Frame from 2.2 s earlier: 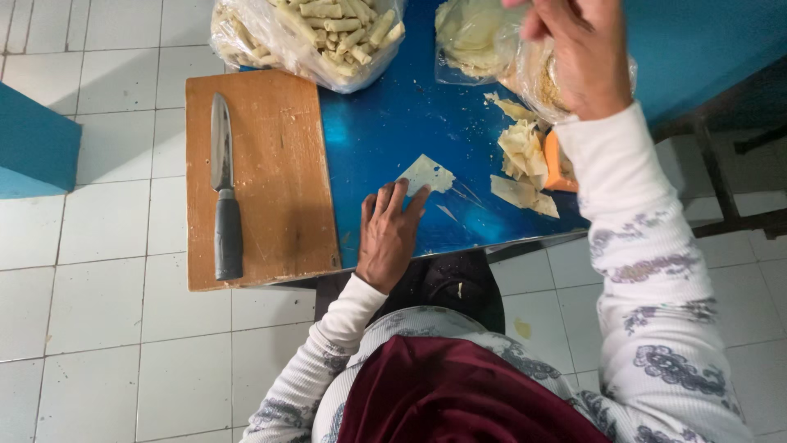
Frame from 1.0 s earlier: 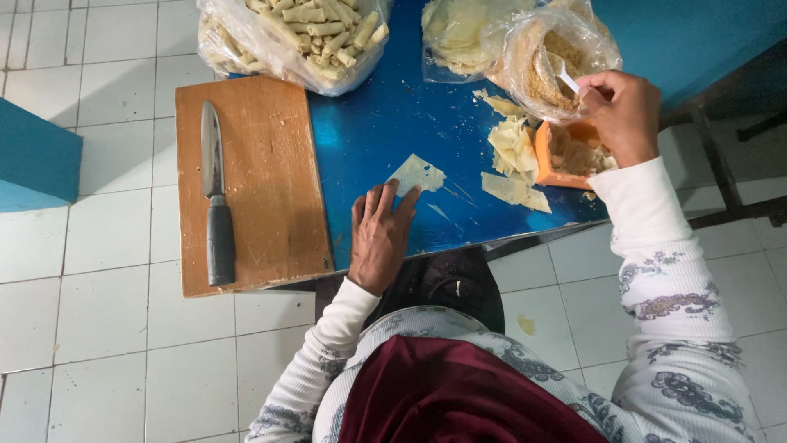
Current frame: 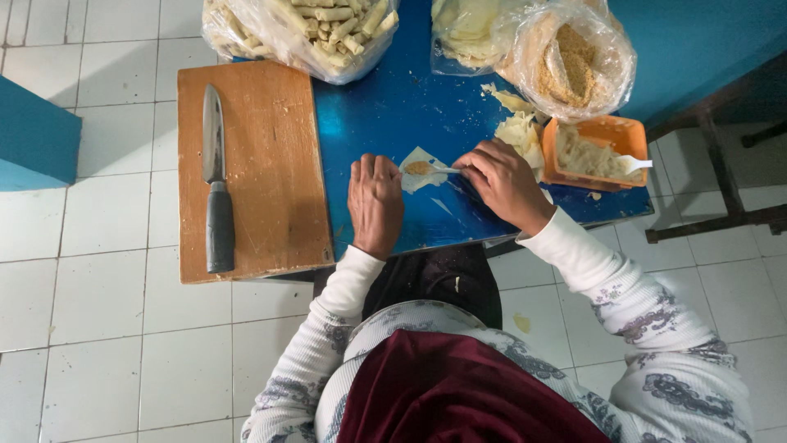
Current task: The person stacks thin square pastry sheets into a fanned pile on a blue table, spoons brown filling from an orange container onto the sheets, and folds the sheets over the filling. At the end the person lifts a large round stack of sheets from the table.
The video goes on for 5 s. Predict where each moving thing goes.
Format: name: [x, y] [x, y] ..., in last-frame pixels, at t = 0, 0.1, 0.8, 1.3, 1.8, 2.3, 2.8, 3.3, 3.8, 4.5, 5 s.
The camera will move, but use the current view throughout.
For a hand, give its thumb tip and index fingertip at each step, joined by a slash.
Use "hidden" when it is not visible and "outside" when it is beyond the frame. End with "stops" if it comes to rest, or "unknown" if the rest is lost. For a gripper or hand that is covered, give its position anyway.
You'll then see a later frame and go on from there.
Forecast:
white plastic spoon: [435, 169] [433, 171] [585, 79] [575, 75] stops
left hand: [395, 177]/[391, 176] [395, 172]/[392, 175] [409, 176]/[402, 165] [421, 192]/[410, 165] [420, 189]/[411, 163] [421, 193]/[414, 166] [414, 171]/[412, 166] [413, 178]/[412, 168] [414, 175]/[411, 162] [409, 175]/[410, 159] [410, 168]/[411, 154]
right hand: [464, 171]/[459, 166] [467, 172]/[460, 167] [620, 109]/[613, 109] [464, 167]/[457, 162] [448, 171]/[441, 163] [436, 187]/[433, 169] [429, 161]/[433, 161] [426, 174]/[424, 168] [422, 168]/[426, 162] [419, 165]/[422, 158] [424, 162]/[423, 154]

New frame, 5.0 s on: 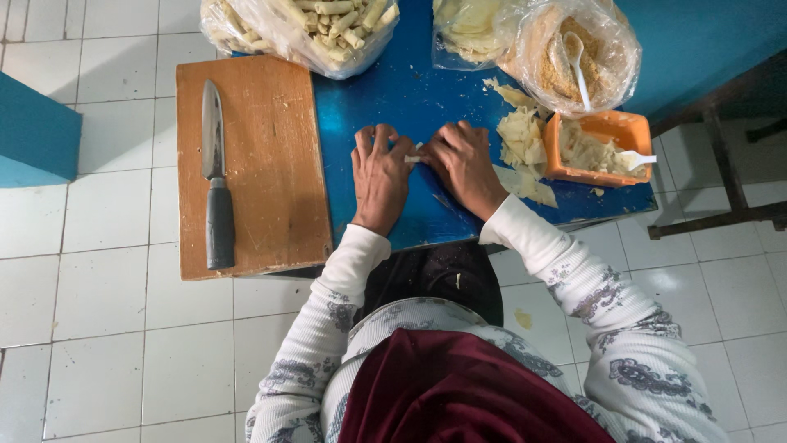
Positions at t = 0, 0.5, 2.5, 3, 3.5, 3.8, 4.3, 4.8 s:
clear plastic bag of pastry sheets: [473, 30] [473, 30] hidden [484, 10] [486, 15] [486, 15] hidden hidden
bunch of thin pastry sheets: hidden hidden hidden hidden [431, 127] [404, 173] [412, 179] [414, 179]
left hand: [411, 164]/[412, 150] [403, 165]/[400, 144] [406, 194]/[400, 167] [407, 196]/[402, 170] [409, 188]/[376, 146] [403, 178]/[389, 161] [395, 179]/[391, 170] [398, 179]/[393, 170]

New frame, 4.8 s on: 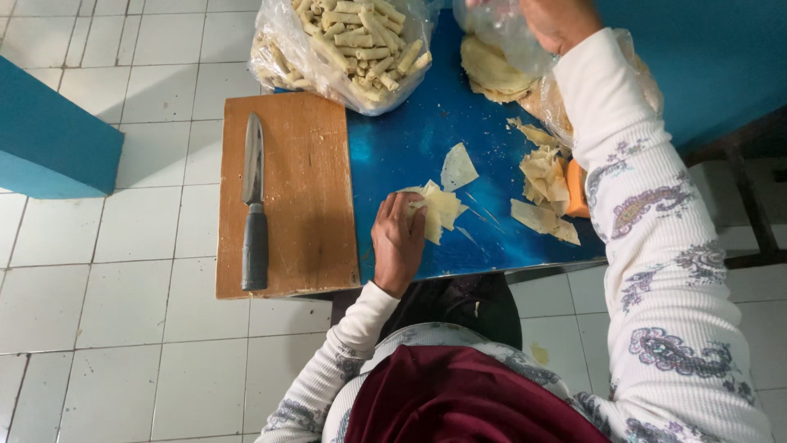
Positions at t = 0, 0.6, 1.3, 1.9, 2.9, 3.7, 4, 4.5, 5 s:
bunch of thin pastry sheets: [437, 209] [435, 209] [431, 208] [434, 214] [426, 219] [416, 218] [425, 214] [422, 211] [426, 204]
single translucent pastry sheet: [457, 167] [457, 167] [453, 174] [454, 173] [444, 162] [433, 145] [443, 156] stops
small clump of pastry sheets: hidden hidden hidden hidden hidden hidden hidden [489, 202] [502, 193]
left hand: [422, 208]/[417, 199] [420, 210]/[416, 199] [413, 209]/[399, 177] [421, 211]/[414, 199] [415, 220]/[404, 215] [407, 215]/[399, 205] [409, 211]/[407, 199] [420, 217]/[406, 187] [430, 233]/[420, 217]

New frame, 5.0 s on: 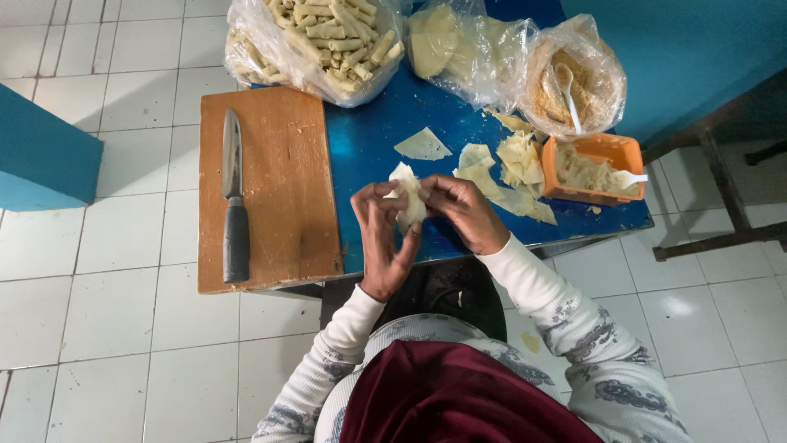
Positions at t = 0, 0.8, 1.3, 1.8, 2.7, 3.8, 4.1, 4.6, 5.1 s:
bunch of thin pastry sheets: [407, 194] [405, 193] [402, 194] [406, 193] [396, 194] [398, 199] [398, 203] [419, 186] [427, 168]
left hand: [413, 223]/[401, 206] [406, 204]/[397, 199] [405, 206]/[397, 202] [406, 207]/[397, 202] [389, 201]/[386, 196] [369, 202]/[381, 202] [391, 207]/[376, 208] [409, 192]/[392, 179] [415, 176]/[405, 148]
right hand: [423, 192]/[420, 198] [418, 198]/[418, 196] [415, 198]/[414, 199] [421, 192]/[422, 194] [425, 170]/[419, 159] [454, 134]/[454, 134] [436, 166]/[428, 156] [434, 175]/[436, 179] [435, 162]/[449, 157]

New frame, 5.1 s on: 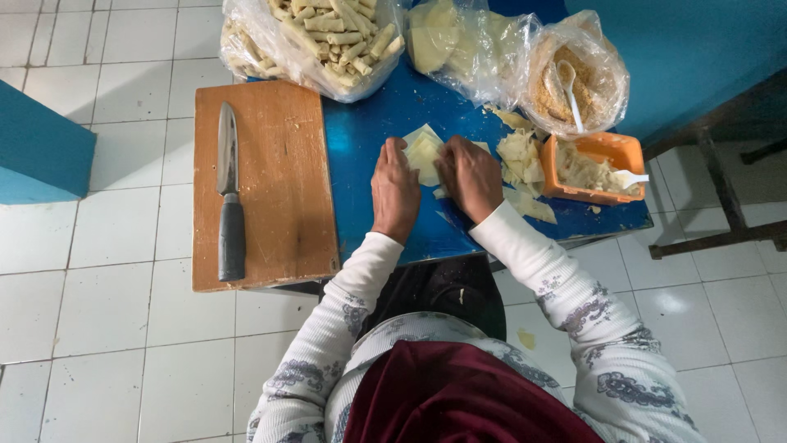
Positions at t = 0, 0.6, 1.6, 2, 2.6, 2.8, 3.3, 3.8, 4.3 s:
small clump of pastry sheets: [467, 174] [466, 178] [472, 182] [472, 182] [472, 182] [473, 183] [488, 176] [411, 208] [404, 219]
left hand: [413, 173]/[404, 144] [409, 190]/[405, 166] [426, 206]/[416, 196] [418, 175]/[405, 161] [416, 192]/[425, 170] [414, 194]/[424, 170] [440, 193]/[436, 172] [410, 205]/[413, 196] [398, 214]/[403, 211]
right hand: [434, 159]/[448, 154] [482, 151]/[475, 136] [443, 211]/[444, 205] [438, 168]/[446, 151] [470, 158]/[467, 143] [473, 197]/[473, 161] [487, 182]/[488, 172] [469, 181]/[456, 187] [478, 176]/[464, 167]

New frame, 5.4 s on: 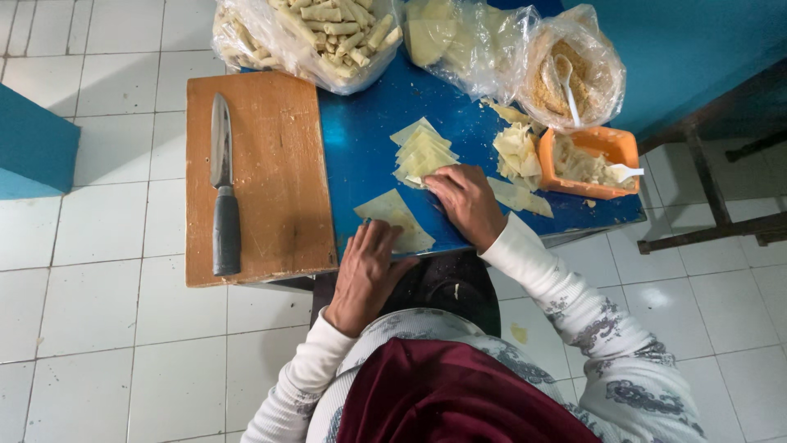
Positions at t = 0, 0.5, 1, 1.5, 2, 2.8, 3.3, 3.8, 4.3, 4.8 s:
small clump of pastry sheets: [396, 221] [391, 217] [398, 223] [383, 224] [430, 200] [431, 192] [439, 196] stops
left hand: [407, 257]/[398, 226] [366, 216]/[366, 206] [377, 222]/[372, 219] [378, 226]/[368, 209] [415, 197]/[405, 179] [412, 200]/[417, 174] [421, 213]/[425, 194] stops
right hand: [431, 189]/[425, 177] [399, 259]/[398, 245] [477, 157]/[471, 160] [440, 197]/[434, 190] [441, 195]/[449, 194] [437, 194]/[449, 165] [440, 196]/[448, 158] [562, 209]/[575, 167] [538, 200]/[557, 169] [537, 192]/[558, 172]

